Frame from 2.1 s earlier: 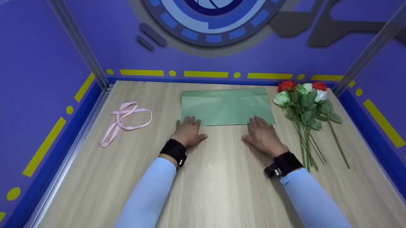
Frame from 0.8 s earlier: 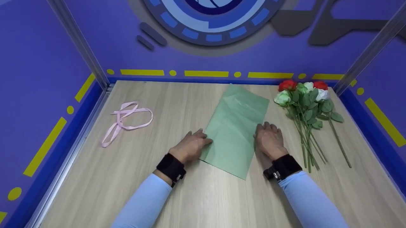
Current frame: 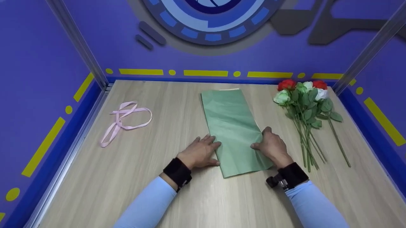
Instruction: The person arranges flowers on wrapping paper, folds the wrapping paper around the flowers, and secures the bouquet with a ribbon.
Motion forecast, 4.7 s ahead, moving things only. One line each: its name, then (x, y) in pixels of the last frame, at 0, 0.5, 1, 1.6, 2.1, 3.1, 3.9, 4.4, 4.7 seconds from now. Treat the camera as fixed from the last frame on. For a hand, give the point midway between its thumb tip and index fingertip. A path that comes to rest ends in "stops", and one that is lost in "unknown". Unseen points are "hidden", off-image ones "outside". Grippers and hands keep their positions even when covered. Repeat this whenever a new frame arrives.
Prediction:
green and cream wrapping paper: (235, 130) (239, 132) (239, 132) (222, 135) (222, 136) (227, 143) stops
left hand: (222, 155) (224, 152) (226, 144) (188, 114) (176, 133) (190, 146) stops
right hand: (259, 142) (261, 131) (245, 131) (213, 161) (238, 155) (260, 149) (270, 140) (311, 140) (314, 138)

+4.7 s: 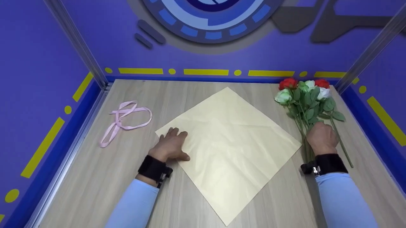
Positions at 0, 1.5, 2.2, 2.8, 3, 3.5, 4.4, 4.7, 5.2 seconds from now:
red rose: (299, 112) (228, 109) stops
right hand: (316, 138) (231, 127) (229, 132) (229, 132) (229, 132) (229, 133) (245, 130) (286, 132) (307, 142)

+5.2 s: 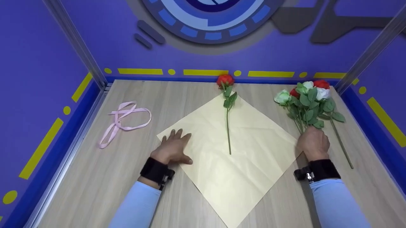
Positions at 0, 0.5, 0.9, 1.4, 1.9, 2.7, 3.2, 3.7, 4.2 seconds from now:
pale green rose: (296, 123) (286, 114) (253, 109) (236, 111) stops
right hand: (307, 143) (293, 131) (254, 119) (237, 123) (237, 127) (234, 127) (245, 125) (299, 134) (312, 142)

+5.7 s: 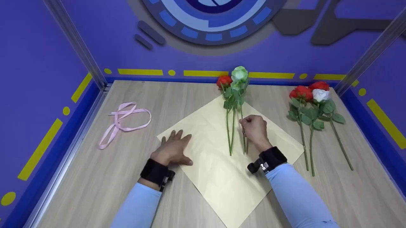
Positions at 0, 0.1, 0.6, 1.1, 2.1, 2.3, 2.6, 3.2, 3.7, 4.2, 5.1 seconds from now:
pale green rose: (241, 108) (239, 109) (235, 111) stops
red rose: (301, 125) (301, 125) (301, 125) (301, 125) (301, 125) (301, 125) (301, 125) (301, 125) (301, 125) (301, 125) (293, 112)
right hand: (243, 124) (241, 125) (238, 128) (237, 128) (236, 131) (236, 130) (237, 131) (247, 129) (286, 134) (307, 146) (296, 133)

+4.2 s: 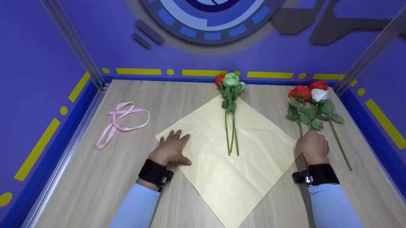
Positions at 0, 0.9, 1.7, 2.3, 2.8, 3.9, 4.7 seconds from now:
red rose: (300, 125) (291, 112) (243, 112) stops
right hand: (306, 146) (294, 132) (245, 128) (240, 131) (241, 131) (259, 129) (311, 145)

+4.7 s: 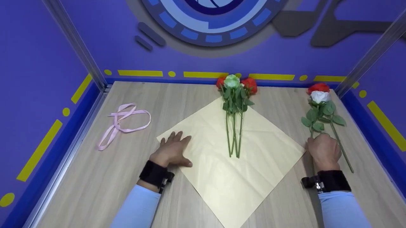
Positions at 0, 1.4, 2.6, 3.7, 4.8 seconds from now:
white rose: (312, 129) (287, 114) (240, 111) stops
right hand: (313, 147) (290, 134) (240, 129) (240, 133) (276, 129)

